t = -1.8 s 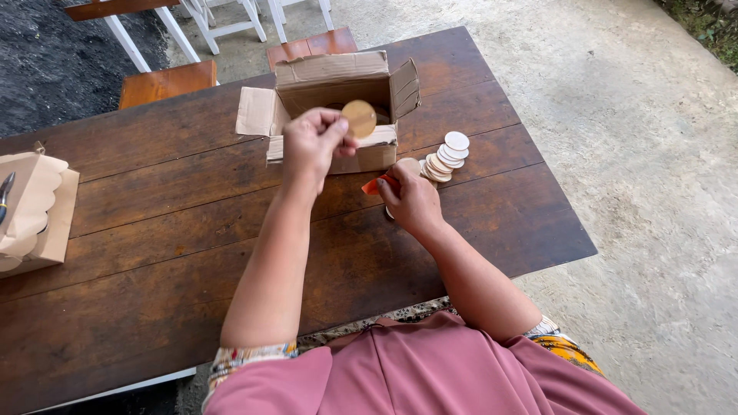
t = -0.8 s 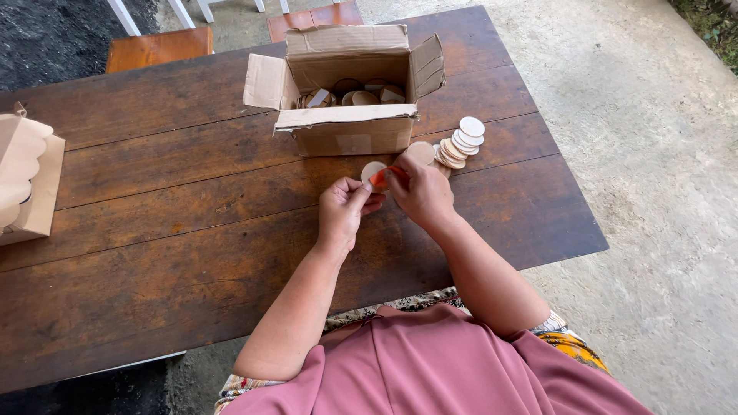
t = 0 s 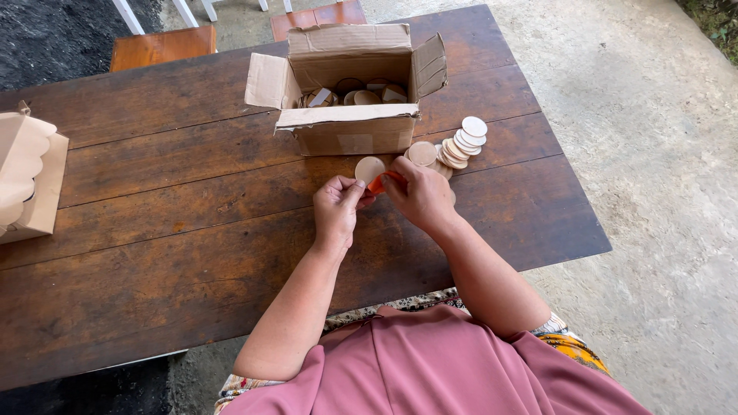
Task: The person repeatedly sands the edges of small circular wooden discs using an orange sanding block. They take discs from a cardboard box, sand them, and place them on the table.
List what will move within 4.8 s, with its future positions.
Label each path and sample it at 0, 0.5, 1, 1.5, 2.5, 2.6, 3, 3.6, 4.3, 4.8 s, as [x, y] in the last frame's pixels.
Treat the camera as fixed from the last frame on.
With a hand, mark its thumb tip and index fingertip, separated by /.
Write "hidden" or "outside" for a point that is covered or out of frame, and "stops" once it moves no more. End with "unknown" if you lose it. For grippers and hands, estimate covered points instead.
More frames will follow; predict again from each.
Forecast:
orange sanding block: [379, 183] [381, 180] [386, 172] [396, 162] [390, 168] [394, 165] [384, 173] [389, 168] [394, 164] [394, 163]
small round wooden disc: [370, 172] [369, 172] [381, 178] [384, 179] [387, 184] [388, 184] [385, 186] [385, 183] [381, 177] [377, 175]
left hand: [363, 181]/[362, 184] [361, 180]/[362, 184] [374, 184]/[375, 187] [375, 185]/[376, 188] [381, 190]/[382, 193] [381, 190]/[383, 194] [381, 191]/[382, 194] [378, 188]/[380, 190] [370, 183]/[372, 187] [366, 182]/[367, 185]
right hand: [387, 180]/[394, 175] [387, 178]/[395, 174] [391, 170]/[399, 167] [403, 160]/[411, 159] [395, 164]/[404, 164] [400, 161]/[409, 160] [389, 171]/[399, 170] [394, 166]/[405, 165] [400, 161]/[408, 160] [399, 160]/[409, 159]

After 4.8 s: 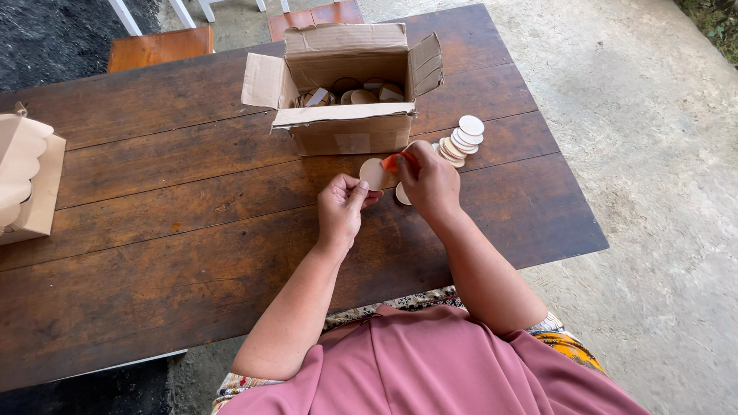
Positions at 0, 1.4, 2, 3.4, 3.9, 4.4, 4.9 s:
orange sanding block: [392, 163] [385, 170] stops
left hand: [364, 182]/[365, 185] [362, 181]/[365, 185] [367, 182]/[369, 186] [375, 184]/[377, 189] [377, 187]/[378, 190] [378, 188]/[380, 192] [372, 185]/[376, 190]
right hand: [397, 159]/[407, 158] [390, 165]/[397, 165] [390, 170]/[396, 167] [388, 170]/[397, 168] [383, 175]/[391, 174] [384, 174]/[393, 173] [388, 173]/[398, 171]

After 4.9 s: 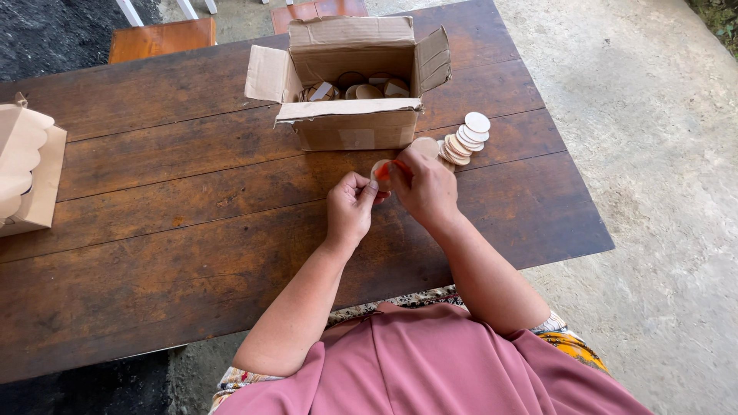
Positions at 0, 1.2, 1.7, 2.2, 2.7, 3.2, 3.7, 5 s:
orange sanding block: [386, 171] [379, 178] [379, 177] [391, 163] [396, 157] stops
small round wooden disc: [383, 175] [370, 165] [370, 165] [379, 171] stops
left hand: [376, 181]/[379, 186] [360, 174]/[361, 178] [362, 174]/[362, 178] [370, 178]/[371, 182] stops
right hand: [393, 169]/[403, 168] [385, 176]/[395, 173] [386, 175]/[393, 173] [396, 160]/[405, 159] stops

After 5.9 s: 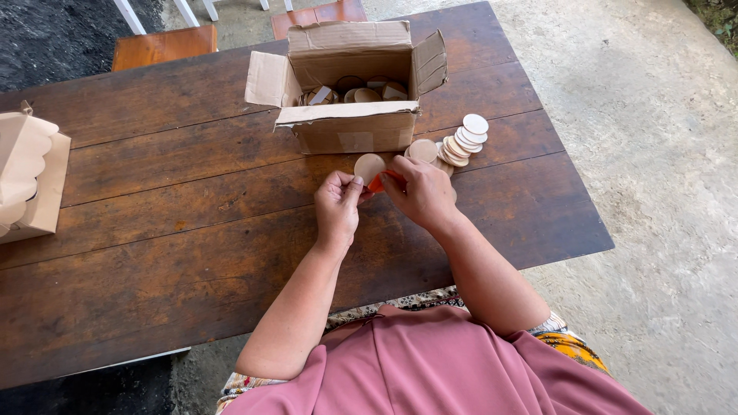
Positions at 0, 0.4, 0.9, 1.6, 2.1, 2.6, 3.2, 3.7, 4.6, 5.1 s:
orange sanding block: [378, 182] [386, 169] [395, 160] [381, 171] [387, 168] [402, 158] [402, 161] [398, 166] [394, 171] [390, 173]
small round wooden disc: [369, 168] [370, 170] [380, 174] [382, 182] [385, 181] [390, 185] [406, 192] stops
small round wooden disc: hidden hidden hidden hidden hidden hidden hidden hidden [378, 78] [356, 115]
left hand: [358, 178]/[360, 181] [360, 178]/[361, 182] [368, 181]/[370, 185] [378, 185]/[380, 190] [380, 186]/[381, 190] [380, 188]/[382, 192] [395, 189]/[393, 199] [378, 79]/[368, 85] [369, 79]/[371, 78] [348, 132]/[341, 106]
right hand: [385, 180]/[394, 176] [392, 165]/[401, 164] [397, 155]/[406, 155] [389, 171]/[396, 168] [393, 166]/[401, 164] [408, 153]/[417, 154] [408, 156]/[417, 160] [403, 161]/[414, 162] [399, 170]/[409, 167] [396, 171]/[406, 168]

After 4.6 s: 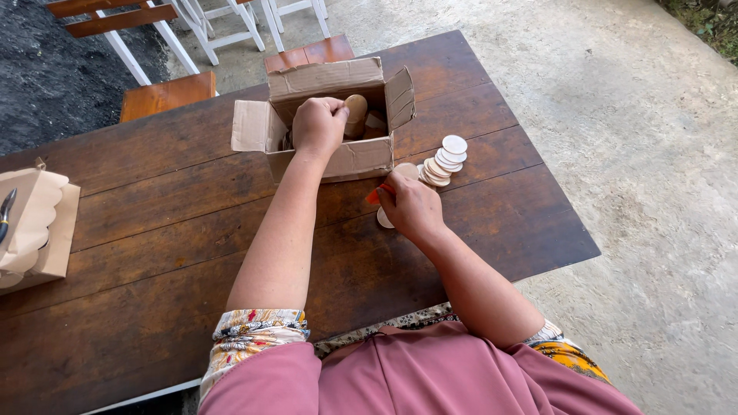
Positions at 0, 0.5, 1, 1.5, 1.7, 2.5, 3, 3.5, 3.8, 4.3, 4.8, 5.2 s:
orange sanding block: [375, 195] [372, 197] [371, 192] [363, 198] [369, 189] [363, 202] [371, 189] [362, 202] [367, 194] [368, 191] [359, 207] [363, 201]
small round wooden disc: [354, 110] [331, 147] [345, 201] [357, 203] [362, 205] [354, 203] [361, 205] [353, 201] [358, 203] [365, 209] [357, 203] [363, 209]
left hand: [346, 111]/[349, 111] [324, 164]/[316, 141] [334, 203]/[335, 205] [348, 205]/[350, 207] [353, 208]/[354, 208] [345, 205]/[347, 205] [350, 207]/[352, 207] [343, 204]/[345, 205] [348, 206]/[350, 206] [356, 207]/[358, 208] [348, 205]/[351, 206] [357, 209]/[360, 208]
right hand: [379, 194]/[389, 191] [376, 195]/[386, 192] [374, 188]/[383, 184] [367, 198]/[376, 195] [374, 187]/[382, 185] [369, 200]/[377, 196] [373, 186]/[381, 184] [369, 199]/[375, 196] [371, 190]/[379, 188] [373, 191]/[382, 188] [366, 203]/[371, 199] [368, 198]/[376, 198]

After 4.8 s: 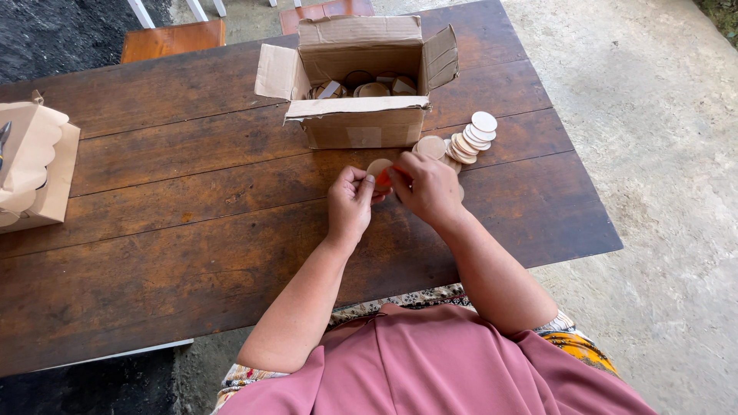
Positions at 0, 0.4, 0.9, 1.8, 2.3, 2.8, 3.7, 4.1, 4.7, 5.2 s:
orange sanding block: [385, 178] [389, 172] [387, 172] [398, 161] [397, 163] [396, 162] [380, 182] [391, 168] [389, 173] [398, 161]
left hand: [371, 175]/[374, 176] [381, 179]/[383, 180] [385, 182]/[388, 184] [382, 180]/[386, 183] [377, 179]/[382, 181] [375, 178]/[379, 178] [365, 175]/[367, 174] [367, 174]/[370, 174] [367, 174]/[371, 174] [372, 177]/[376, 176]
right hand: [392, 175]/[398, 170] [395, 170]/[404, 169] [396, 170]/[403, 168] [403, 160]/[412, 162] [402, 159]/[413, 163] [400, 159]/[409, 160] [388, 177]/[395, 177] [398, 165]/[406, 167] [395, 169]/[404, 170] [404, 157]/[412, 158]

